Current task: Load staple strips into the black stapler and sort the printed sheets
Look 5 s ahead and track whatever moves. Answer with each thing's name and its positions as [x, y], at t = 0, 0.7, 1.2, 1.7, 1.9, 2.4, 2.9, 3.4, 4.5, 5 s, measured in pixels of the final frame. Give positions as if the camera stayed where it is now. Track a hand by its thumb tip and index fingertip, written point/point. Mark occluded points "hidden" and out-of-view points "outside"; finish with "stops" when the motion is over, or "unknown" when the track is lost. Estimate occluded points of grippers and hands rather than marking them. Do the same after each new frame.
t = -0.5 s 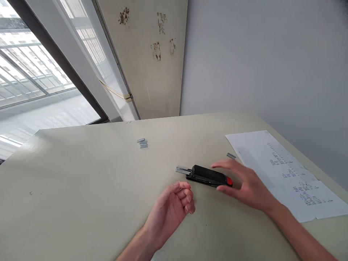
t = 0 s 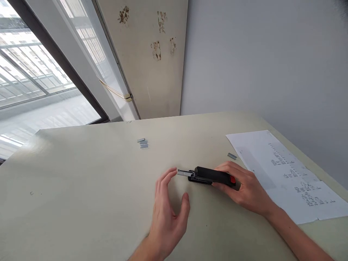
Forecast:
black stapler with orange button: [212, 176] [223, 165] [222, 165] [197, 193] [168, 171] [129, 151] stops
silver staple strip: [232, 156] [232, 156] [232, 156] [232, 156] [232, 156] [232, 156] [232, 156] hidden [226, 154] [198, 177]
white printed sheets: [284, 173] [284, 173] [284, 173] [284, 173] [284, 173] [284, 173] [284, 173] [284, 173] [280, 178] [222, 205]
left hand: [184, 192]/[179, 174] [193, 201]/[188, 176] [197, 203]/[198, 187] [200, 203]/[200, 193] [168, 176]/[165, 169] [127, 152]/[124, 146] [149, 182]/[146, 191] [154, 183]/[145, 194] [154, 183]/[145, 194] [187, 211]/[189, 198]
right hand: [216, 182]/[215, 178] [223, 170]/[228, 166] [223, 170]/[228, 169] [205, 201]/[200, 187] [212, 181]/[208, 168] [211, 179]/[205, 174] [211, 179]/[204, 177] [227, 164]/[223, 161] [230, 157]/[228, 158] [202, 180]/[194, 186]

